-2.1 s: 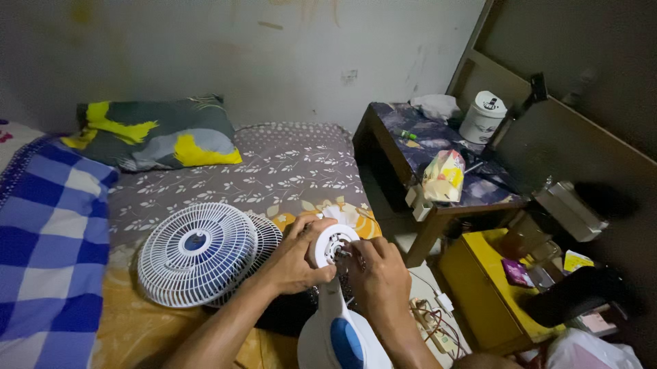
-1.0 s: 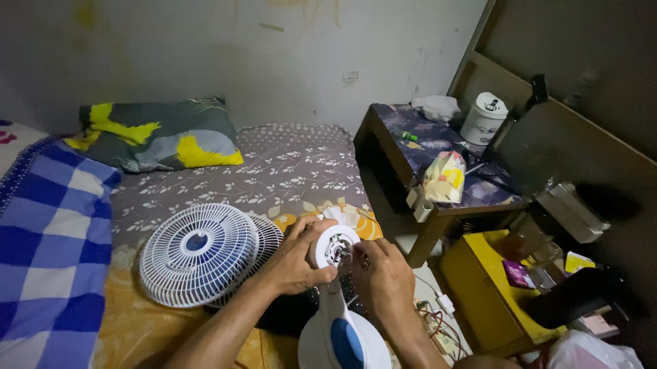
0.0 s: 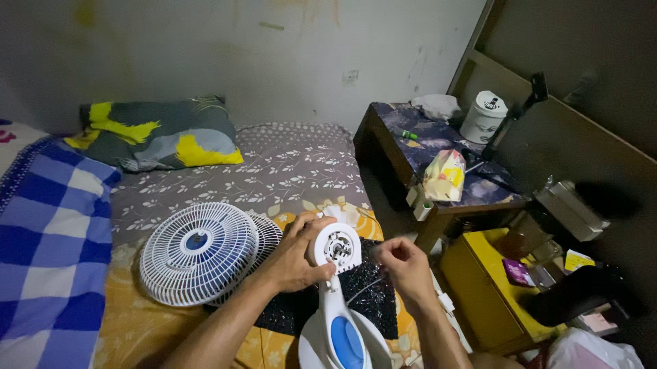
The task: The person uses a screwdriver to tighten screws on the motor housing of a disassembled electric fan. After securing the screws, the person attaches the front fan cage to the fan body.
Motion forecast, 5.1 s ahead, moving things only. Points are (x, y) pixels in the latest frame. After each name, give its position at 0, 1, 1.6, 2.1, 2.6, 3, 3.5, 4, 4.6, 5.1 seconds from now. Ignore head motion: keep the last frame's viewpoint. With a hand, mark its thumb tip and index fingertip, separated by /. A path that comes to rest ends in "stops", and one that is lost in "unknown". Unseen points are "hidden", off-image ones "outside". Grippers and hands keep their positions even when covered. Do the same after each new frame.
right hand: (380, 251)/(379, 251) (376, 298)/(379, 299) (358, 253)/(357, 248) (349, 248)/(353, 247) (350, 257)/(356, 245) (349, 252)/(355, 243) (346, 254)/(356, 246) (348, 252)/(357, 245) stops

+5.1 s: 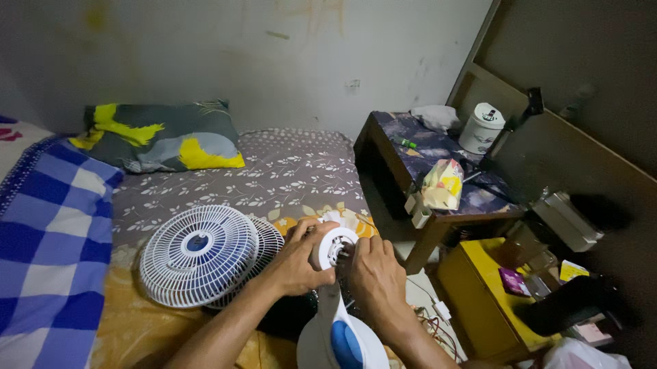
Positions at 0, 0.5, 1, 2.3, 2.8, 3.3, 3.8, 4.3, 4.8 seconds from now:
right hand: (350, 262)/(363, 251) (353, 259)/(355, 248) (348, 261)/(361, 248) (353, 257)/(362, 248) (371, 254)/(370, 251) (376, 286)/(387, 297) (384, 318)/(378, 317) (379, 294)/(379, 299) (346, 266)/(341, 255)

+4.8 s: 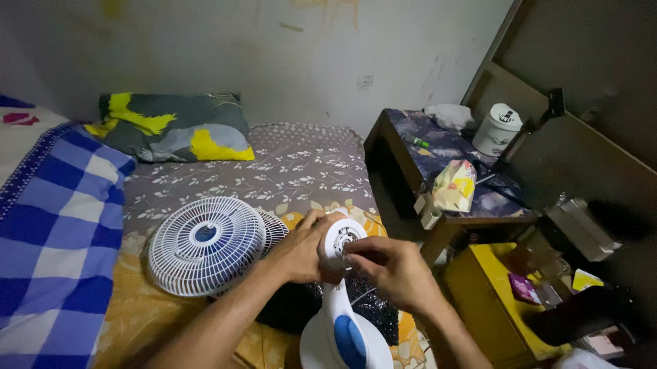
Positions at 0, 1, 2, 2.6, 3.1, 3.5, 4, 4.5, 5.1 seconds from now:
left hand: (338, 284)/(343, 217) (343, 279)/(342, 213) (320, 260)/(338, 211) (321, 255)/(339, 212) (329, 264)/(341, 213) (331, 263)/(341, 215) (319, 254)/(341, 212) (317, 255)/(338, 213) (331, 265)/(340, 212)
right hand: (354, 261)/(350, 249) (340, 254)/(343, 244) (340, 253)/(342, 243) (338, 251)/(341, 244) (338, 257)/(340, 248) (343, 253)/(344, 245) (338, 250)/(346, 242) (337, 254)/(340, 242) (341, 255)/(344, 239)

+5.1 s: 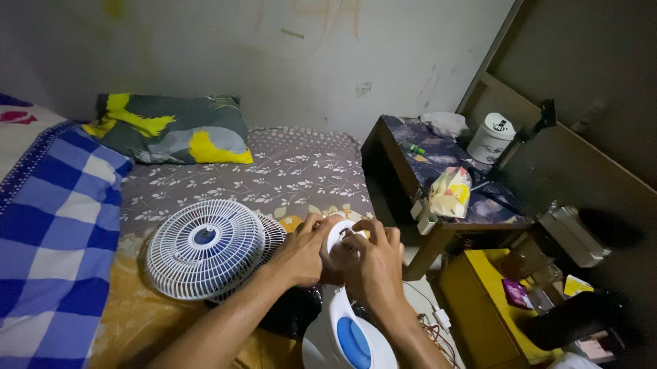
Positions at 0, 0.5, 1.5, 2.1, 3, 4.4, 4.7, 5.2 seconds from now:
left hand: (330, 269)/(340, 216) (334, 278)/(337, 218) (339, 286)/(340, 218) (341, 286)/(340, 218) (332, 274)/(340, 217) (326, 264)/(341, 218) (335, 271)/(344, 215) (324, 262)/(340, 218)

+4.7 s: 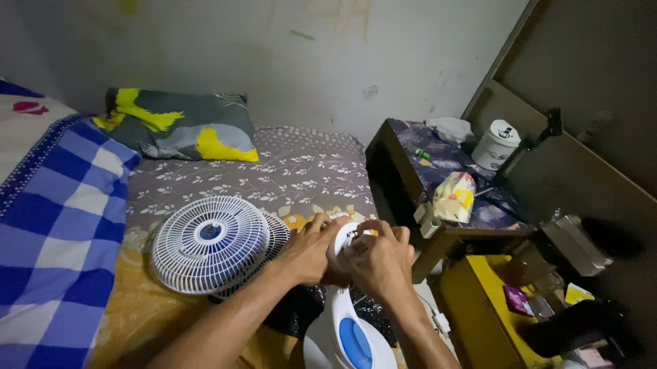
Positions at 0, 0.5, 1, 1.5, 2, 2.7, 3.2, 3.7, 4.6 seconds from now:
left hand: (339, 269)/(349, 215) (328, 261)/(345, 218) (341, 279)/(342, 216) (339, 274)/(347, 215) (340, 276)/(345, 215) (343, 279)/(343, 215) (343, 282)/(340, 213) (341, 279)/(337, 210) (327, 281)/(325, 216)
right hand: (345, 255)/(349, 244) (346, 252)/(348, 244) (344, 253)/(346, 244) (347, 255)/(349, 248) (346, 253)/(350, 241) (348, 258)/(347, 242) (351, 261)/(347, 242) (350, 264)/(347, 243) (354, 310)/(359, 280)

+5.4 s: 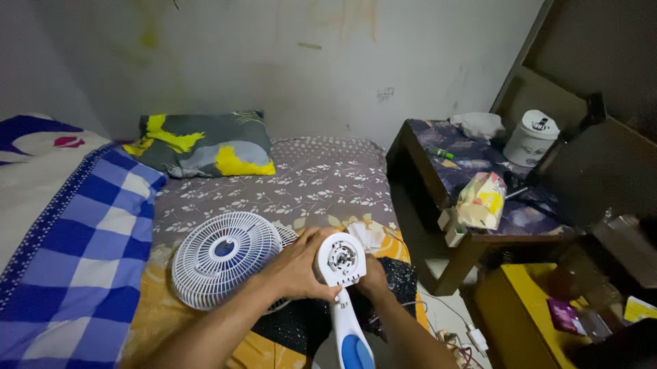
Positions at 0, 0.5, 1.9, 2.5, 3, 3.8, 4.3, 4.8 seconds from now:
black-handled screwdriver: hidden (410, 240) (379, 276) (378, 273) (378, 271) (379, 279) (379, 283) (385, 274)
left hand: (334, 297)/(337, 232) (342, 301)/(345, 233) (347, 296)/(344, 231) (352, 300)/(347, 230) (345, 286)/(351, 228) (353, 298)/(345, 233) (349, 294)/(349, 233) (352, 306)/(351, 236)
right hand: (347, 261)/(346, 252) (418, 261)/(415, 252) (377, 285)/(376, 269) (381, 288)/(392, 267) (379, 276)/(394, 280) (378, 289)/(394, 272) (375, 290)/(391, 277) (380, 276)/(397, 279)

